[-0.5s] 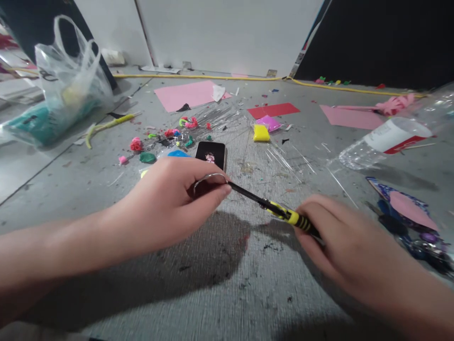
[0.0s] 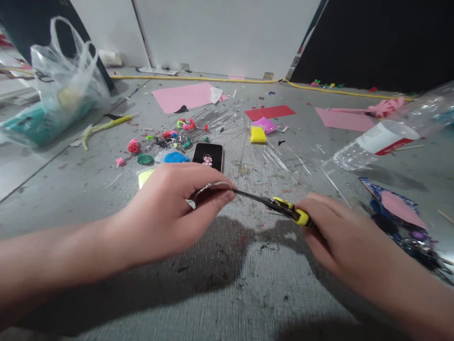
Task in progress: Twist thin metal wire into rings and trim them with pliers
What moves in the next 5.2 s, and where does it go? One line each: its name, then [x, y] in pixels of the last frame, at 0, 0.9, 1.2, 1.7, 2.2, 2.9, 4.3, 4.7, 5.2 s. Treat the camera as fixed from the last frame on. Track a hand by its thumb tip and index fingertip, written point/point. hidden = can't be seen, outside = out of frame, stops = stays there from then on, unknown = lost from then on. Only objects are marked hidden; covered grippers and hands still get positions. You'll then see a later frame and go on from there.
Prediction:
black and yellow pliers: [278, 206] [286, 214] [289, 214] [289, 221] [287, 225] [286, 226] [288, 230] [278, 209] [271, 209]
twisted silver wire ring: [209, 189] [211, 201] [212, 210] [210, 213] [210, 216] [211, 220] [211, 225] [208, 205] [209, 203]
left hand: [228, 194]/[234, 200] [229, 199]/[251, 190] [226, 207]/[247, 208] [225, 213]/[240, 229] [228, 215]/[245, 237] [232, 218]/[249, 242] [229, 222]/[250, 231] [231, 206]/[232, 221] [238, 209]/[235, 221]
right hand: [305, 221]/[295, 226] [300, 229]/[307, 234] [310, 227]/[314, 234] [314, 236]/[310, 238] [315, 241]/[310, 244] [318, 242]/[307, 244] [321, 244]/[313, 248] [304, 227]/[300, 227] [303, 221]/[302, 235]

